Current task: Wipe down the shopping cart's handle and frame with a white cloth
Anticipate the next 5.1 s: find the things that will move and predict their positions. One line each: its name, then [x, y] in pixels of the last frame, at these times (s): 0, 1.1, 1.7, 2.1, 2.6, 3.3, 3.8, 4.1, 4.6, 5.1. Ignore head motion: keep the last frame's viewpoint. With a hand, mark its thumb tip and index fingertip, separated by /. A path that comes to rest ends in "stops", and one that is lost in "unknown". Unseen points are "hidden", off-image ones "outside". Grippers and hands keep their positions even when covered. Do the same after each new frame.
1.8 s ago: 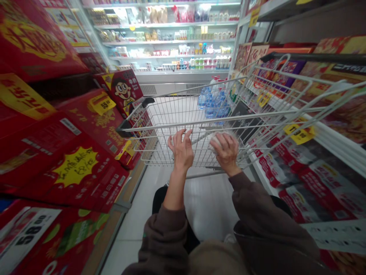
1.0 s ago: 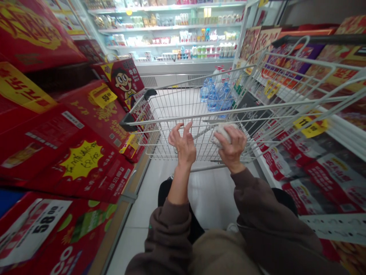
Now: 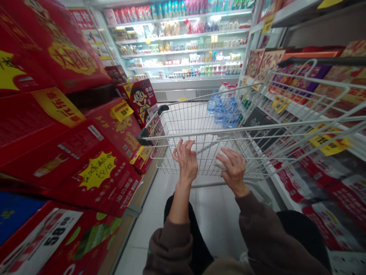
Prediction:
metal wire shopping cart: [226, 136] [222, 137] [222, 137] [220, 138] [218, 138] [216, 140] [214, 139] stops
white cloth: [223, 160] [217, 162] [213, 165] [211, 157] [210, 148] [203, 160] [203, 145] [197, 166] [192, 158] [190, 156]
left hand: [192, 150]/[194, 141] [188, 150]/[191, 143] [188, 155]/[191, 146] [186, 153]/[189, 146] [173, 154]/[174, 143] [169, 157]/[173, 149] [165, 158]/[171, 149] [167, 161]/[171, 150] [168, 160]/[173, 150] [151, 162]/[155, 149]
right hand: [226, 164]/[217, 157] [218, 164]/[209, 158] [215, 167]/[207, 162] [211, 161]/[202, 154] [211, 155]/[203, 147] [202, 161]/[193, 156] [201, 153]/[193, 147] [196, 168]/[188, 165] [189, 159]/[182, 155] [187, 160]/[178, 155]

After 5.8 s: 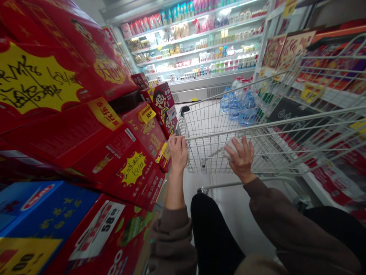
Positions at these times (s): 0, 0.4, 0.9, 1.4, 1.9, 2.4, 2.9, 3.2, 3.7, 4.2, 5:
white cloth: [233, 151] [242, 150] [234, 163] [221, 163] [218, 164] [215, 166] [196, 167] [198, 169] [206, 177] [202, 176] [220, 169]
left hand: [183, 139]/[186, 140] [193, 146]/[194, 143] [197, 158]/[183, 147] [192, 160]/[184, 148] [189, 154]/[195, 144] [184, 159]/[192, 145] [177, 155]/[194, 148] [178, 155]/[195, 149] [182, 164]/[189, 148] [182, 170]/[194, 161] [199, 171]/[200, 159]
right hand: [232, 155]/[225, 147] [241, 155]/[236, 145] [236, 167]/[229, 158] [225, 167]/[216, 159] [221, 166]/[213, 159] [217, 170]/[208, 164] [197, 175]/[190, 173] [198, 172]/[192, 169] [207, 178]/[198, 175] [205, 182]/[198, 181] [223, 174]/[216, 172]

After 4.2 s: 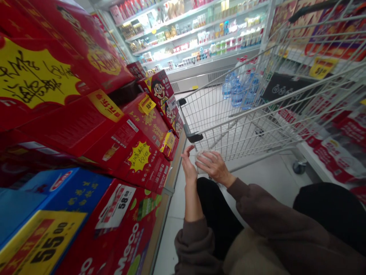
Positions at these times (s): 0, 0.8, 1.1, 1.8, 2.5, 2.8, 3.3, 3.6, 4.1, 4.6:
metal wire shopping cart: [240, 117] [243, 116] [246, 115] [249, 113] [249, 114] [248, 115] [249, 114] [248, 114] stops
white cloth: [202, 160] [219, 153] [232, 151] [230, 149] [238, 145] [275, 144] [250, 147] [253, 145] [263, 143] [271, 144]
left hand: [181, 155]/[193, 147] [197, 155]/[199, 145] [208, 153]/[208, 146] [217, 145]/[221, 143] [211, 149]/[216, 148] [208, 155]/[213, 151] [214, 149]/[211, 144] [237, 141]/[233, 132] [235, 143]/[235, 134] [226, 148]/[228, 140]
right hand: [204, 166]/[197, 165] [221, 158]/[215, 156] [232, 153]/[228, 148] [235, 152]/[227, 148] [243, 152]/[235, 146] [273, 147]/[271, 139] [247, 151]/[242, 143] [252, 147]/[248, 141] [261, 146]/[257, 138] [268, 144]/[265, 139]

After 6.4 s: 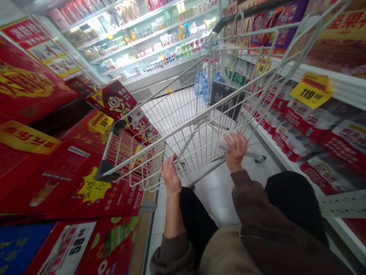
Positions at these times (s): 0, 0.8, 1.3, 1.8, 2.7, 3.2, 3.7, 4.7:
metal wire shopping cart: [190, 124] [193, 121] [193, 122] [194, 121] [197, 116] [197, 113] [197, 116] [197, 119]
white cloth: [226, 141] [215, 149] [225, 144] [237, 136] [254, 124] [258, 118] [261, 119] [241, 139]
left hand: [171, 166]/[175, 155] [188, 161]/[182, 152] [209, 145]/[209, 140] [206, 146]/[206, 141] [237, 134]/[233, 126] [235, 140]/[232, 128] [235, 142]/[232, 129] [234, 143]/[232, 131]
right hand: [223, 148]/[218, 142] [218, 151]/[212, 144] [229, 147]/[223, 139] [239, 141]/[236, 131] [253, 129]/[254, 118] [259, 126]/[258, 114] [261, 128]/[261, 115] [244, 144]/[241, 132]

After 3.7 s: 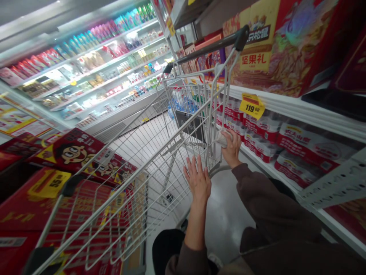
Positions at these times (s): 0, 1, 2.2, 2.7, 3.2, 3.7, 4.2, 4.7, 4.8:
metal wire shopping cart: [160, 153] [161, 156] [156, 164] [155, 164] [151, 168] [149, 171] [148, 173] [144, 175] [144, 175]
white cloth: [223, 138] [212, 162] [198, 166] [189, 174] [183, 181] [177, 189] [175, 199] [169, 211] [169, 213]
left hand: [204, 168]/[199, 156] [204, 170]/[199, 158] [151, 208]/[145, 201] [150, 210]/[149, 201] [150, 213]/[150, 204] [156, 214]/[154, 204] [131, 235]/[127, 226] [127, 240]/[127, 228] [125, 243]/[126, 231]
right hand: [226, 147]/[222, 135] [217, 166]/[211, 154] [202, 172]/[197, 163] [194, 178]/[189, 171] [188, 185]/[182, 179] [182, 191]/[174, 188] [178, 199]/[168, 198] [175, 208]/[163, 208] [174, 211]/[161, 211]

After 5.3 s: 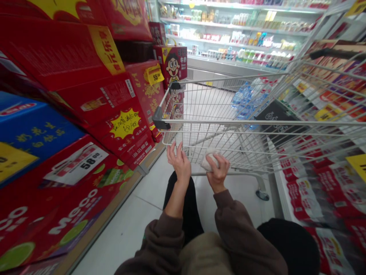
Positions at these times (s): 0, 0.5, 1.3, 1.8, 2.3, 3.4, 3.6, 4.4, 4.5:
metal wire shopping cart: [230, 126] [228, 126] [226, 125] [229, 124] [233, 124] [246, 115] [246, 112] [253, 113] [255, 112]
white cloth: [209, 162] [201, 161] [180, 157] [175, 153] [225, 153] [250, 144] [241, 149] [234, 165] [241, 166]
left hand: [182, 151]/[182, 143] [170, 152]/[168, 143] [157, 154]/[166, 143] [154, 150]/[162, 141] [166, 140]/[169, 142] [202, 155]/[202, 157] [213, 160]/[213, 159] [229, 162]/[229, 158] [230, 164]/[230, 158]
right hand: [213, 165]/[206, 156] [206, 164]/[198, 156] [185, 159]/[176, 154] [175, 159]/[171, 156] [226, 155]/[224, 148] [247, 148]/[249, 138] [237, 152]/[245, 144] [230, 168]/[237, 160] [233, 169]/[242, 160]

